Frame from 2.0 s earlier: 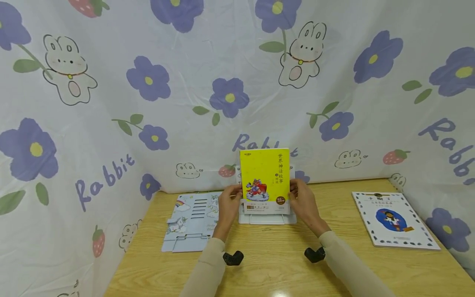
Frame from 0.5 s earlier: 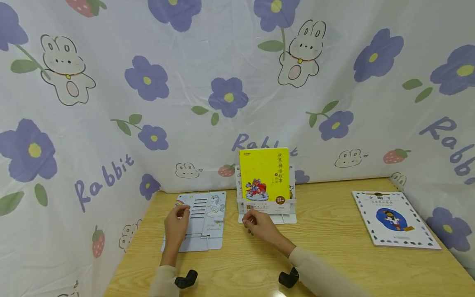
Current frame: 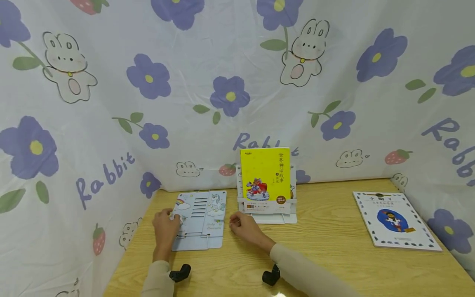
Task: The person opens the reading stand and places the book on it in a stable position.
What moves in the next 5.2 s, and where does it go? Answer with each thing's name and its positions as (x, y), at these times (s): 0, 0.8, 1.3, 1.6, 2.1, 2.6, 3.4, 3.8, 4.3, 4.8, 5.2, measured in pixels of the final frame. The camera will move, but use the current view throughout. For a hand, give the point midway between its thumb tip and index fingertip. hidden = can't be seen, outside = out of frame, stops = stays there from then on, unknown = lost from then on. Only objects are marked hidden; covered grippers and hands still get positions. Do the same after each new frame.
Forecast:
light blue unicorn reading stand: (197, 217) (199, 216) (198, 213) (197, 211) (197, 210) (196, 210) (192, 212) (190, 211) stops
left hand: (169, 210) (170, 208) (166, 206) (165, 204) (167, 203) (165, 202) (165, 196) (167, 193) (169, 190) (172, 185) (174, 191)
right hand: (224, 220) (217, 217) (219, 215) (219, 213) (221, 212) (220, 211) (209, 222) (203, 228) (197, 231) (193, 230) (192, 229)

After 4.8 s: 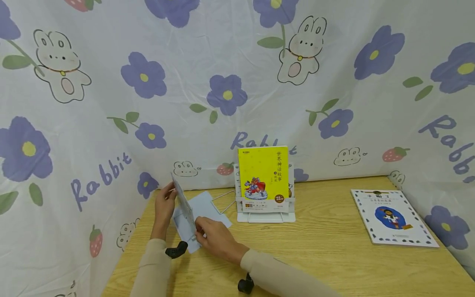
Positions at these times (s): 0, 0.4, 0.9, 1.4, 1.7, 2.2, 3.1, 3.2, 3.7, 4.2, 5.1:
light blue unicorn reading stand: (186, 211) (185, 211) (187, 210) (186, 210) (187, 211) (186, 211) (186, 211) (186, 211) (186, 210) (187, 210) (200, 209)
left hand: (170, 185) (172, 191) (180, 197) (183, 203) (181, 204) (180, 205) (179, 205) (179, 204) (180, 204) (181, 204) (195, 203)
right hand: (192, 230) (190, 229) (190, 229) (189, 229) (205, 220) (218, 211) (216, 210) (215, 209) (217, 209) (212, 205) (210, 213)

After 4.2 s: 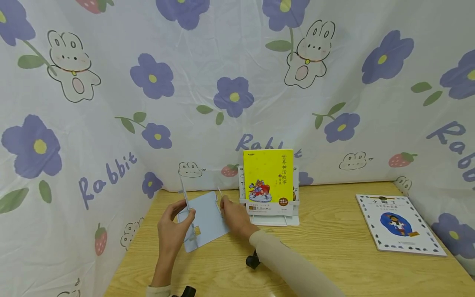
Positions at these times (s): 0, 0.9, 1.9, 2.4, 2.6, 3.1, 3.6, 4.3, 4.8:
light blue unicorn reading stand: (191, 210) (204, 210) (210, 208) (209, 207) stops
left hand: (185, 205) (199, 203) (210, 204) (209, 204) (204, 203) (194, 194) (189, 184) (197, 181) (197, 177)
right hand: (216, 206) (214, 214) (215, 214) (216, 213) (218, 214) (218, 226) (208, 240) (198, 236) (197, 233)

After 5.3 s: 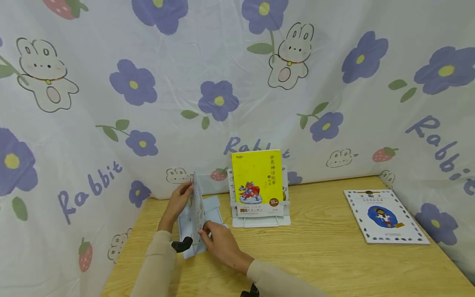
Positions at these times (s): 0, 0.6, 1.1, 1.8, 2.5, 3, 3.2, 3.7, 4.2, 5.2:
light blue unicorn reading stand: (197, 210) (192, 212) (192, 210) (195, 202) (198, 199) stops
left hand: (187, 183) (177, 189) (168, 191) (165, 195) (167, 196) (168, 196) (168, 196) (166, 197) (192, 198) (274, 216)
right hand: (195, 231) (195, 231) (203, 218) (214, 199) (220, 193) (221, 193) (222, 193) (228, 190) (252, 190) (332, 194)

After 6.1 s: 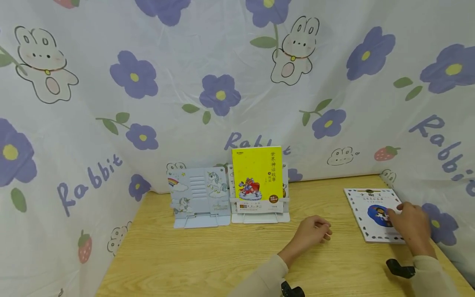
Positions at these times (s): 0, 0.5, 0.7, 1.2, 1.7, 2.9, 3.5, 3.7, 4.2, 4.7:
white book with blue circle picture: (382, 214) (382, 215) (382, 215) (381, 215) (377, 217) (371, 217) (358, 209) (355, 204) (350, 198) (341, 194)
left hand: (321, 224) (334, 222) (337, 223) (343, 227) (345, 227) (338, 222) (328, 212) (323, 208) (317, 204) (309, 197)
right hand: (386, 210) (390, 219) (391, 221) (390, 220) (388, 220) (380, 221) (375, 205) (372, 200) (365, 193) (355, 188)

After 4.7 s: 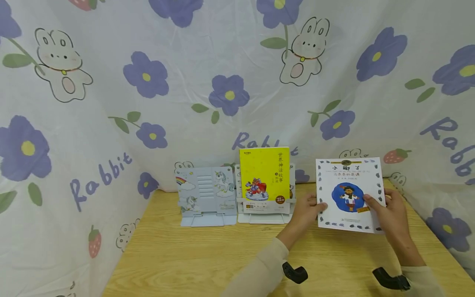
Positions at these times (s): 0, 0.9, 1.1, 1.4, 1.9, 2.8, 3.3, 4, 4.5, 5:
white book with blue circle picture: (350, 196) (327, 188) (321, 187) (314, 185) (300, 181) (275, 176) (257, 174) (232, 174) (219, 176) (205, 176)
left hand: (316, 198) (294, 189) (289, 189) (283, 188) (270, 186) (246, 181) (229, 181) (208, 181) (195, 180) (182, 178)
right hand: (364, 191) (341, 184) (336, 183) (327, 182) (313, 178) (289, 173) (270, 171) (249, 173) (236, 176) (223, 178)

